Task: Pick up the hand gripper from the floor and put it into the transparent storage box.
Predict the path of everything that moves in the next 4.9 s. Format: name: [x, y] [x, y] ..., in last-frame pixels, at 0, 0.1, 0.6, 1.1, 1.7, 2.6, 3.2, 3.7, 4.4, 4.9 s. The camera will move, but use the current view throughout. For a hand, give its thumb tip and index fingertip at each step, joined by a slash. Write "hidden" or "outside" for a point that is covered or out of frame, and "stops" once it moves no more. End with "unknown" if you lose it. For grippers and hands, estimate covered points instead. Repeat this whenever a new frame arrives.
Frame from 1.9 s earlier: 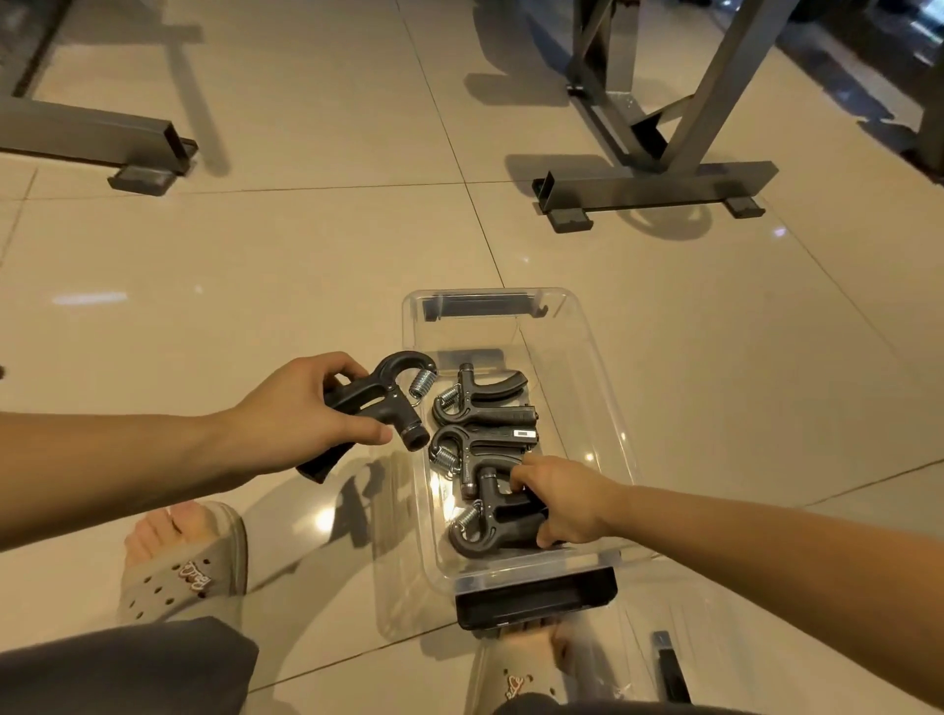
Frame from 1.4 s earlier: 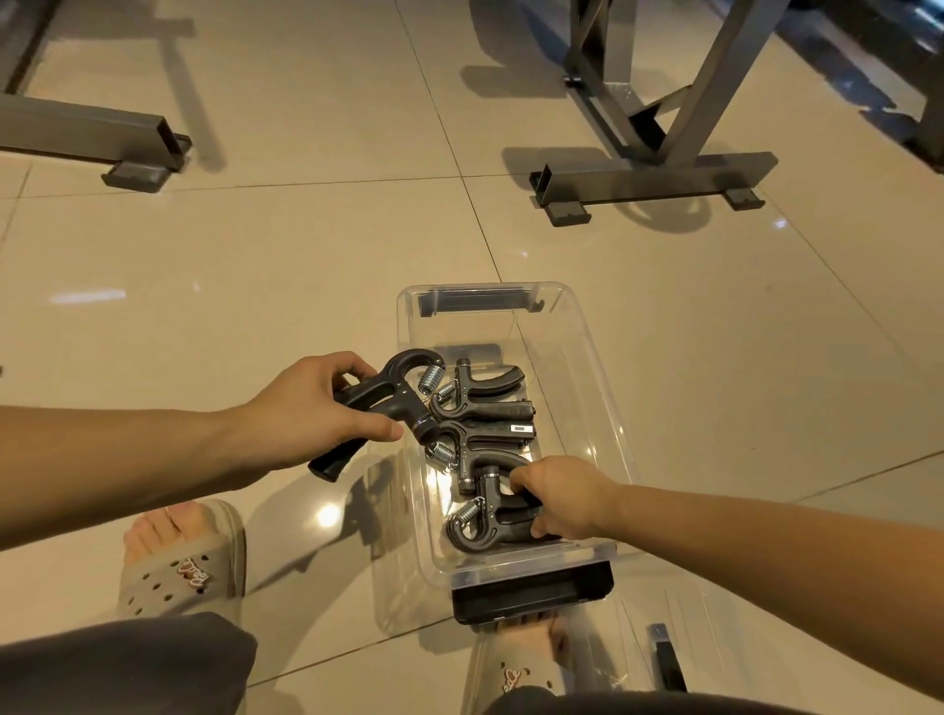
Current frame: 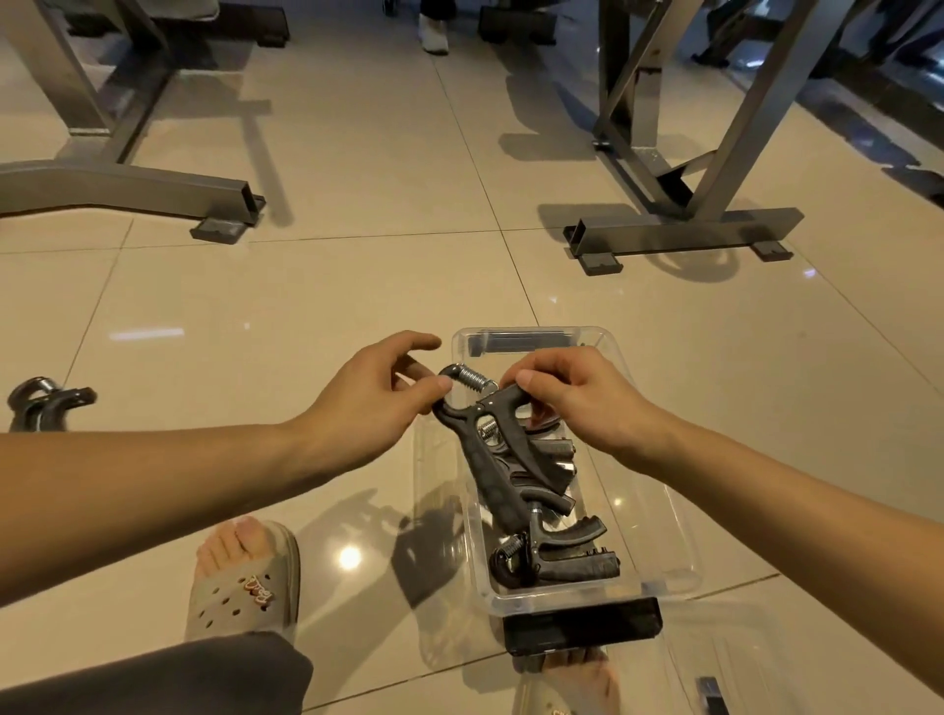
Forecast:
black hand gripper: [499, 439] [506, 440] [529, 438] [501, 450] [508, 417] [516, 473] [515, 478] [529, 489] stops
left hand: [448, 374]/[441, 341] [450, 392]/[458, 350] [478, 446]/[483, 392] [468, 406]/[456, 404] [465, 377]/[460, 394] [490, 485]/[469, 370] [491, 486]/[469, 372] [468, 489]/[457, 390] outside outside
right hand: [520, 374]/[504, 389] [522, 366]/[506, 388] [521, 367]/[520, 369] [507, 385]/[498, 408] [521, 435]/[512, 376] [535, 496]/[525, 452] [538, 496]/[527, 462] [520, 449]/[518, 420] outside outside

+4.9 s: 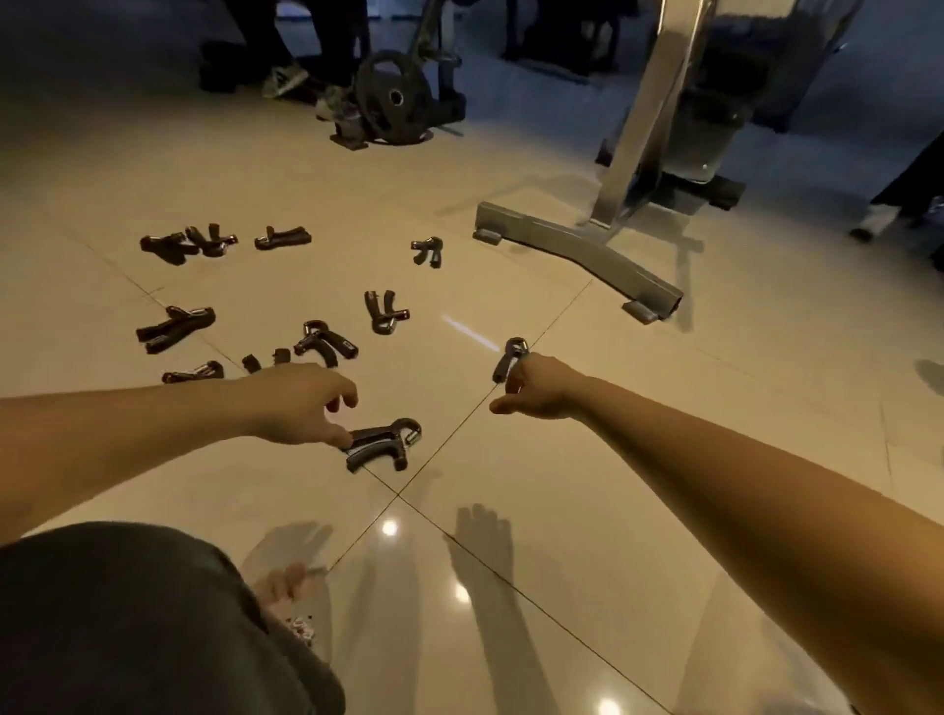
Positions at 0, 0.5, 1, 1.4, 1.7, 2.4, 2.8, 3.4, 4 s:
black hand gripper: [510, 360] [510, 360] [519, 356] [500, 396] [505, 402] [928, 480] outside outside outside
black hand gripper: [383, 444] [383, 444] [401, 444] [402, 444] [410, 423] [738, 494] outside [937, 575] [912, 539]
left hand: [358, 442]/[358, 403] [388, 454]/[374, 422] [393, 459]/[389, 435] [392, 464]/[385, 435] [400, 445]/[392, 411] [809, 451]/[742, 445] outside outside outside/[916, 521]
right hand: [487, 403]/[523, 408] [495, 380]/[509, 376] [495, 366]/[520, 364] [490, 420]/[506, 410] [502, 436]/[516, 421] outside/[935, 490] outside outside outside

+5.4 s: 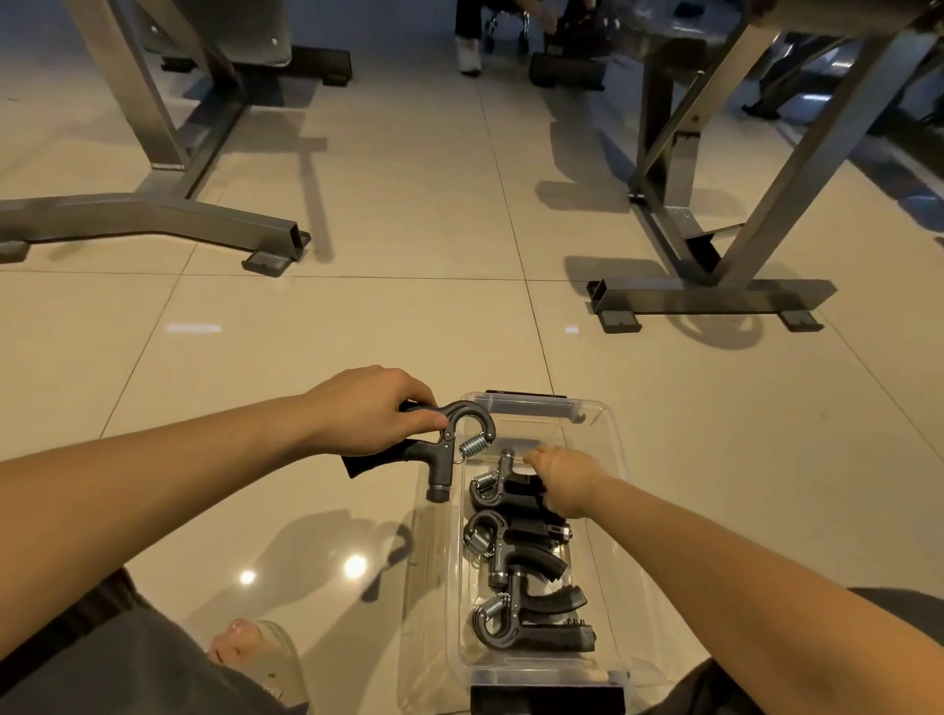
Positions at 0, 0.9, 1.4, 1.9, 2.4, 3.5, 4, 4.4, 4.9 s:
black hand gripper: [515, 489] [524, 508] [524, 508] [524, 508] [524, 508] [524, 508] [524, 508] hidden hidden
black hand gripper: [429, 444] [491, 447] [514, 503] [505, 446] [553, 512] [526, 617] [524, 626] [524, 626] hidden
left hand: [448, 413]/[438, 420] [490, 406]/[484, 430] [487, 418]/[484, 433] [447, 415]/[452, 411] [476, 528]/[464, 448] [465, 577]/[468, 457] [456, 579]/[455, 462] [314, 603]/[306, 516] outside
right hand: [555, 490]/[531, 462] [529, 393]/[529, 397] [506, 421]/[502, 426] [500, 476]/[527, 439] [563, 551]/[566, 499] [558, 630]/[539, 585] [524, 594]/[521, 545] [392, 535]/[408, 487] outside

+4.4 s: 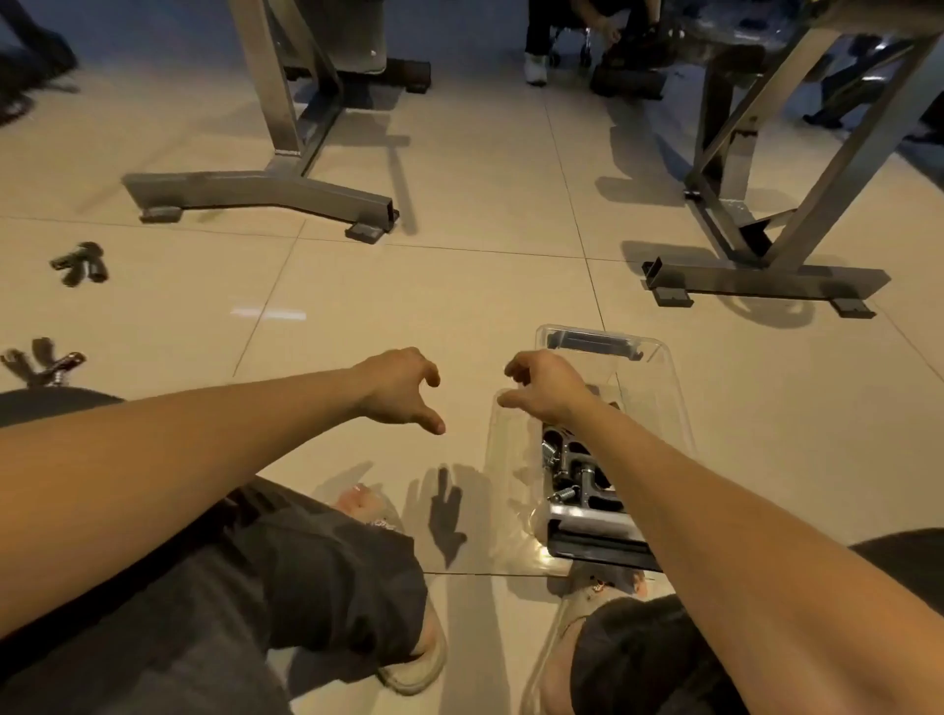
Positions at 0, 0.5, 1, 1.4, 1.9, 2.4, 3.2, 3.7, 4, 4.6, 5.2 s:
black hand gripper: [80, 264] [80, 264] [80, 264] [80, 264] [80, 264] [76, 268] [134, 315] [225, 335] [419, 381] [621, 431] [628, 428]
black hand gripper: [41, 366] [41, 366] [41, 366] [41, 366] [61, 372] [36, 356] [50, 359] [164, 370] [332, 419] [495, 414] [538, 379]
left hand: [447, 427]/[433, 381] [51, 474]/[55, 431] outside outside [21, 382]/[61, 344] [39, 369]/[9, 361] [53, 370]/[34, 362] [153, 396]/[148, 366] [324, 450]/[321, 413] [490, 446]/[485, 407] [528, 396]/[530, 361]
right hand: [497, 399]/[507, 372] [163, 411]/[188, 382] [49, 395]/[77, 382] [52, 337]/[73, 332] [80, 296]/[85, 282] [80, 290]/[92, 286] [140, 328]/[156, 318] [231, 361]/[257, 342] [418, 407]/[443, 383] [614, 456]/[637, 433] [633, 456]/[646, 422]

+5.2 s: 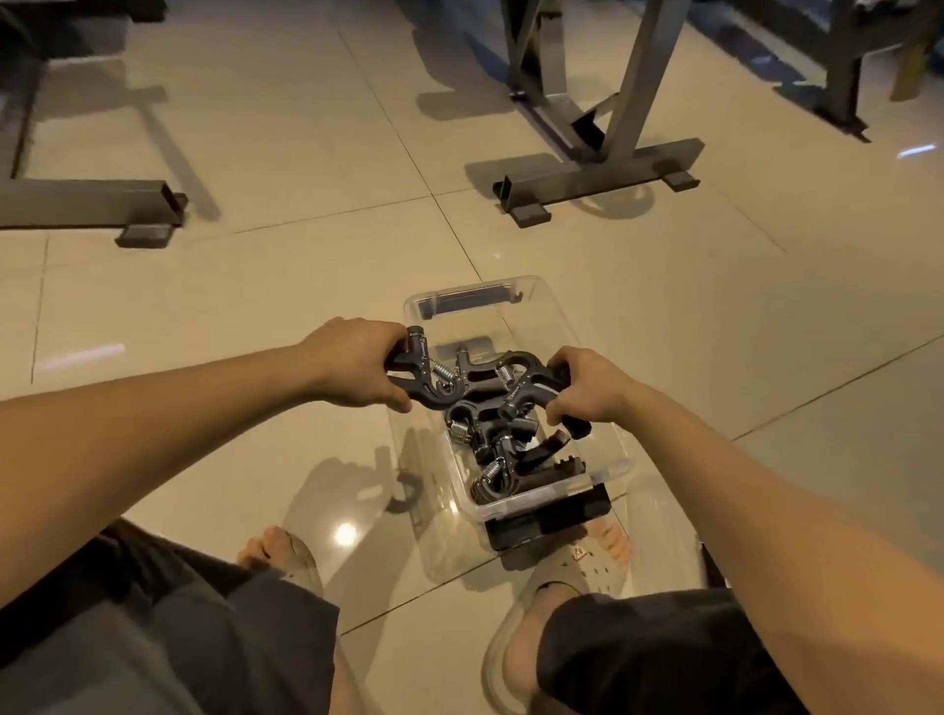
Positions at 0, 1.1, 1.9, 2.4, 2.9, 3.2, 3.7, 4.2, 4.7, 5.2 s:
black hand gripper: [534, 391] [486, 420] [496, 419] stops
black hand gripper: [422, 374] [420, 354] [430, 335] [443, 354] [451, 336] [465, 315] [458, 324] [445, 321] [473, 346] [470, 372]
left hand: [417, 403]/[405, 360] [423, 382]/[405, 348] [433, 355]/[409, 318] [429, 323]/[420, 300] [432, 299]/[422, 296] [438, 282]/[408, 293] [445, 304]/[433, 298] [441, 270]/[442, 283] [442, 385]/[423, 297] [442, 385]/[419, 292]
right hand: [547, 420]/[549, 375] [516, 425]/[487, 387] [468, 312]/[464, 323] [474, 301]/[469, 308] [465, 281]/[466, 285] [434, 308]/[441, 318] [463, 316]/[459, 329] [464, 337]/[453, 285] [487, 364]/[491, 327] [484, 384]/[480, 354]

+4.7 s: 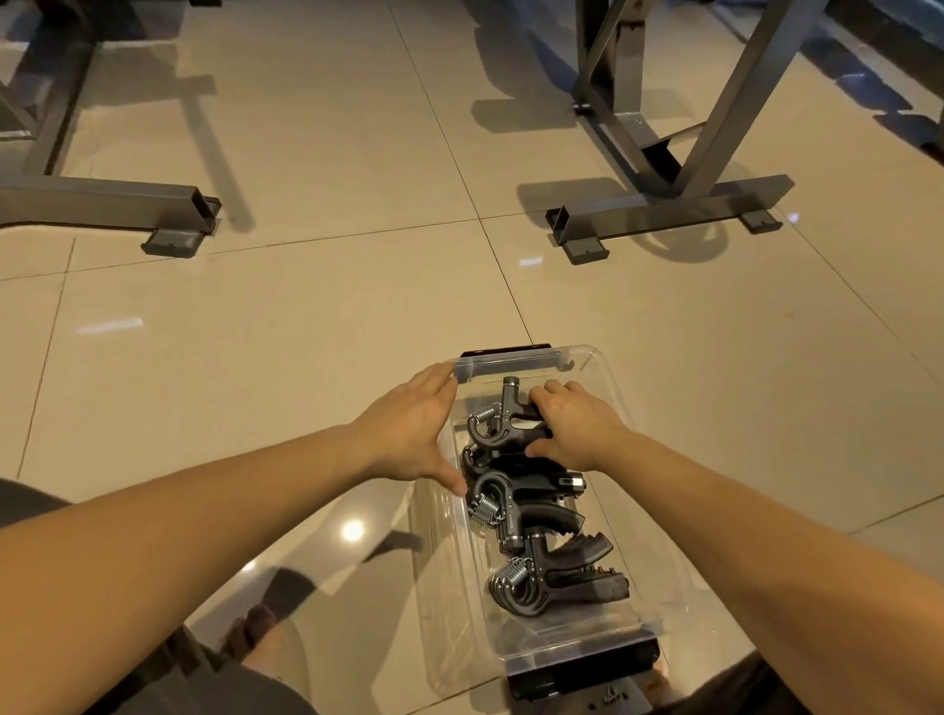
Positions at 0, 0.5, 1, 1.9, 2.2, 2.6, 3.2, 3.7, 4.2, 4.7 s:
black hand gripper: [510, 422] [503, 443] [503, 443] hidden hidden hidden hidden hidden hidden hidden
left hand: [471, 487]/[459, 367] [471, 488]/[455, 361] [467, 488]/[455, 368] outside/[79, 713] outside outside outside outside outside outside
right hand: [525, 449]/[533, 402] [518, 462]/[516, 422] [519, 456]/[521, 418] [193, 660]/[215, 618] outside outside outside outside outside outside

